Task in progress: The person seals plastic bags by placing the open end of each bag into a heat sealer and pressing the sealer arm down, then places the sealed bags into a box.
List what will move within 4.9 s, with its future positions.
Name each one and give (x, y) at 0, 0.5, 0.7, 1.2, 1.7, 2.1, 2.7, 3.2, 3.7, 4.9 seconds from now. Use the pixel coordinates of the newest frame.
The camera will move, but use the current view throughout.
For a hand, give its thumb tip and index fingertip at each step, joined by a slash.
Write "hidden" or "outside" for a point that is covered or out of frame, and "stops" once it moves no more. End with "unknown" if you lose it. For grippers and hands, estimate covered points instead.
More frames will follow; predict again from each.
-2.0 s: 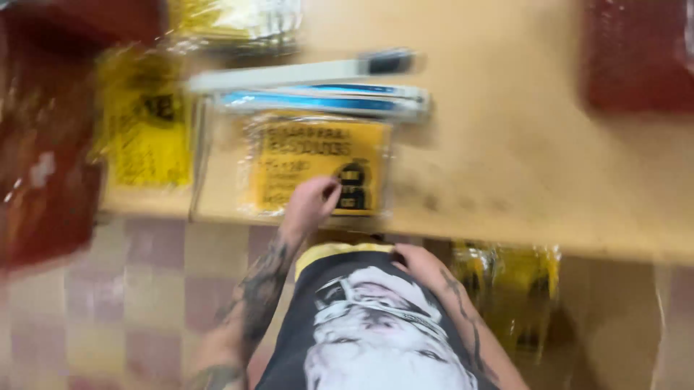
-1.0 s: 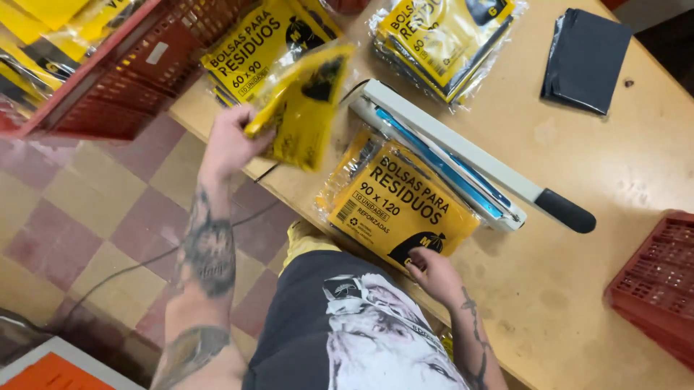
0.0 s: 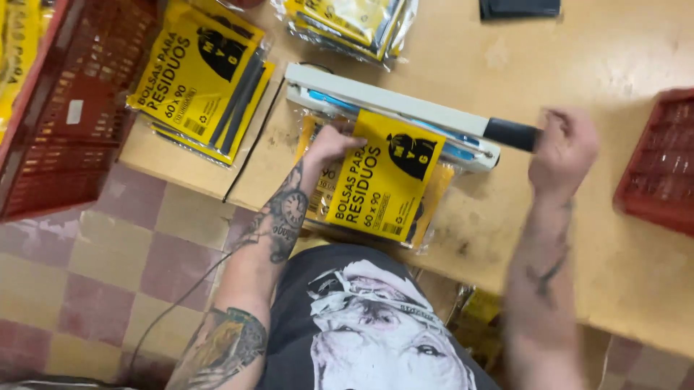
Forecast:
yellow 60x90 trash bag packet: (384, 179) (375, 151) (369, 143) (369, 133) (410, 183) (558, 365) outside (512, 329) hidden hidden
yellow 60x90 trash bag packet: (197, 69) (197, 69) (197, 69) (197, 69) (197, 69) (197, 69) (197, 69) (197, 69) (211, 77) (370, 198)
white heat sealer arm with black handle: (418, 107) (380, 98) (377, 102) (378, 105) (426, 111) (420, 108) stops
left hand: (367, 143)/(362, 133) (366, 129)/(353, 128) (369, 137)/(361, 135) (369, 139)/(362, 136) (390, 148)/(386, 140) (464, 298)/(468, 285) (501, 258)/(506, 250) (268, 142)/(261, 134) (201, 90)/(162, 87) (345, 140)/(339, 124)
right hand: (553, 117)/(545, 112) (455, 131)/(458, 132) (455, 135)/(458, 133) (456, 135)/(461, 133) (514, 144)/(528, 125) (501, 337)/(496, 329) outside (430, 282)/(428, 274) (391, 260)/(390, 256) (419, 174)/(416, 174)

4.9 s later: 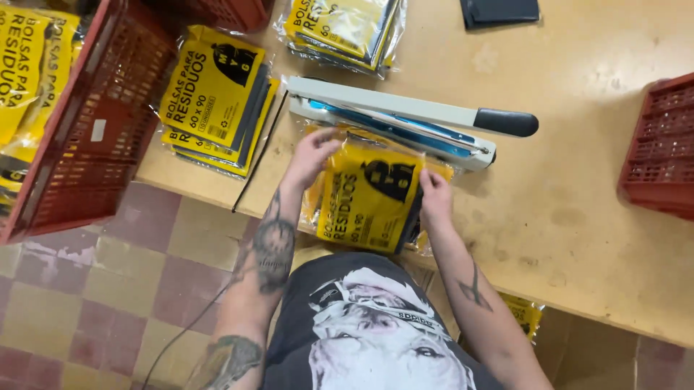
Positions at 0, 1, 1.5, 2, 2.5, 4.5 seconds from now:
yellow 60x90 trash bag packet: (371, 198) (376, 166) (384, 177) (380, 170) (458, 270) hidden
yellow 60x90 trash bag packet: (214, 87) (214, 87) (214, 87) (214, 87) (214, 87) (197, 59)
white heat sealer arm with black handle: (414, 105) (375, 106) (374, 110) (389, 98) (417, 104) (417, 104)
left hand: (343, 142)/(337, 128) (366, 134)/(358, 131) (354, 149)/(353, 148) (374, 144)/(361, 135) (433, 274)/(442, 260) (189, 106)/(179, 105)
right hand: (416, 170)/(413, 171) (444, 126)/(454, 127) (447, 130)/(456, 132) (459, 119)/(470, 120) (453, 297)/(465, 284) unknown

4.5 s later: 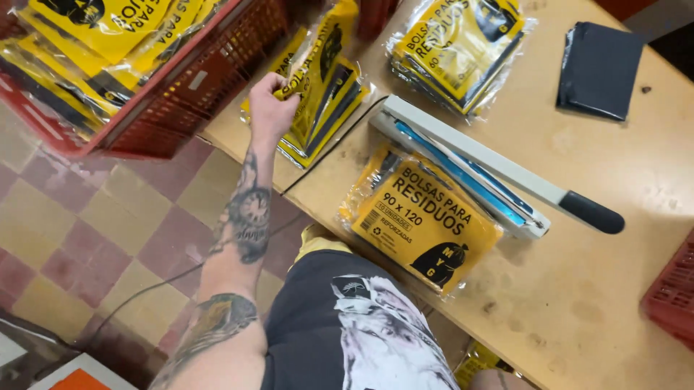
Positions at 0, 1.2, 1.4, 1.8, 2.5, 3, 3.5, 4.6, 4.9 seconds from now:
yellow 60x90 trash bag packet: (317, 60) (416, 248) (415, 250) (414, 243) (421, 223) (424, 220) (419, 225) (411, 209) (428, 268)
white heat sealer arm with black handle: (504, 165) (504, 165) (504, 165) (504, 165) (504, 165) (478, 164) (452, 162) (492, 164) (492, 164)
left hand: (293, 97)/(285, 95) (424, 191)/(428, 185) (420, 202)/(423, 200) (416, 194)/(424, 194) (429, 202)/(421, 189) (424, 167)/(421, 172) (438, 200)/(424, 189) (435, 209)/(429, 194) (473, 305)/(484, 289)

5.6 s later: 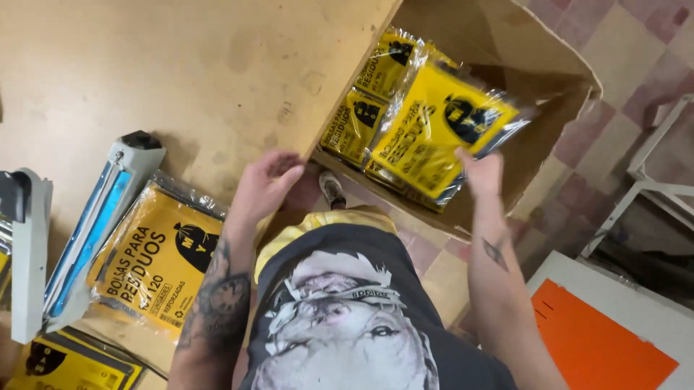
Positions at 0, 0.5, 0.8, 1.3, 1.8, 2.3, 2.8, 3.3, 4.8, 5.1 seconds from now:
yellow 60x90 trash bag packet: (447, 130) (415, 81) (415, 81) (415, 81) hidden hidden hidden hidden hidden hidden
yellow 60x90 trash bag packet: (65, 366) (65, 366) (65, 366) (64, 372) outside (167, 302) (191, 258) (195, 260) (167, 278) (169, 283)
left hand: (299, 172)/(295, 154) (198, 244)/(191, 236) (126, 330)/(124, 332) outside outside (132, 345)/(129, 336) (88, 305)/(93, 297) (57, 336)/(57, 328) (138, 306)/(126, 290) (138, 313)/(139, 305)
right hand: (452, 155)/(469, 145) (331, 214)/(331, 209) (293, 215)/(289, 203) (279, 229)/(283, 230) (201, 277)/(203, 266) (150, 286)/(144, 276) (154, 205)/(160, 199) (160, 218)/(172, 224) (108, 257)/(108, 255) (110, 258)/(115, 256)

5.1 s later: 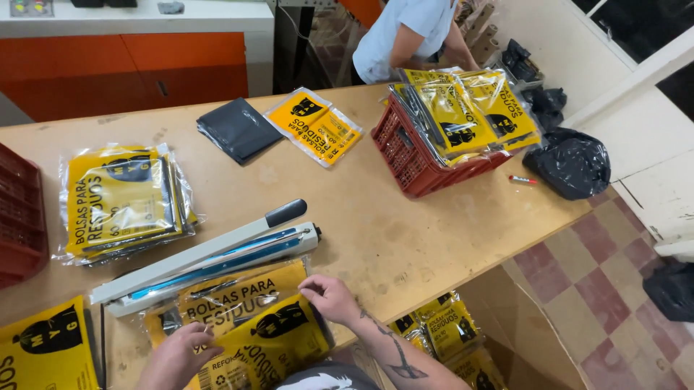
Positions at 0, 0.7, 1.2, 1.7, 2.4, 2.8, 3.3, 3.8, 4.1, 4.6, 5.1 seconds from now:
yellow 60x90 trash bag packet: (271, 344) (277, 348) (278, 322) (276, 311) (277, 310) (277, 314) (274, 316) (289, 325) (363, 338) (503, 341) (446, 341)
white heat sealer arm with black handle: (201, 251) (201, 251) (201, 251) (201, 251) (195, 265) (202, 266) (204, 265) (230, 245) stops
left hand: (224, 353)/(222, 347) (198, 358)/(192, 356) (211, 310)/(208, 302) (220, 298)/(210, 297) (230, 306)/(224, 303) (221, 308)/(221, 305) (225, 304)/(222, 304) (293, 322)/(289, 304) (385, 349)/(384, 318) (420, 324)/(420, 318) (217, 343)/(212, 337)
right hand: (302, 292)/(298, 293) (304, 296)/(303, 292) (291, 272)/(288, 271) (312, 217)/(307, 221) (277, 240)/(280, 238) (281, 240)/(284, 237) (279, 239)/(284, 236) (354, 304)/(353, 290) (422, 358)/(432, 344) (518, 369)/(527, 379) (358, 376)/(357, 368)

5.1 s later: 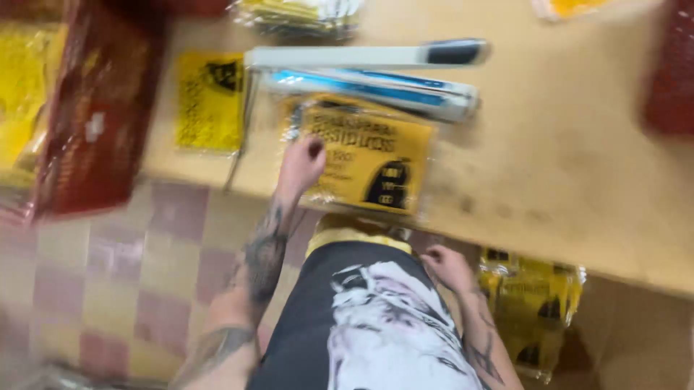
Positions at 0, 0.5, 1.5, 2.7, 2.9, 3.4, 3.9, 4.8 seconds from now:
yellow 60x90 trash bag packet: (210, 101) (227, 104) (292, 165) (356, 131) (357, 133) (365, 143) (367, 139) (632, 357)
white heat sealer arm with black handle: (367, 55) (367, 55) (367, 55) (340, 65) (341, 65) (347, 71) (379, 64) hidden
left hand: (325, 153)/(323, 146) (209, 113)/(194, 116) (263, 169)/(254, 151) (333, 104)/(330, 105) (336, 106)/(334, 109) (335, 114)/(333, 117) (353, 116)/(344, 108) (498, 215)/(507, 222)
right hand: (423, 259)/(426, 253) (391, 241)/(393, 249) (348, 195)/(370, 142) (420, 80)/(430, 88) (423, 80)/(431, 84) (436, 81)/(436, 76) (472, 81)/(486, 61) (626, 379)/outside

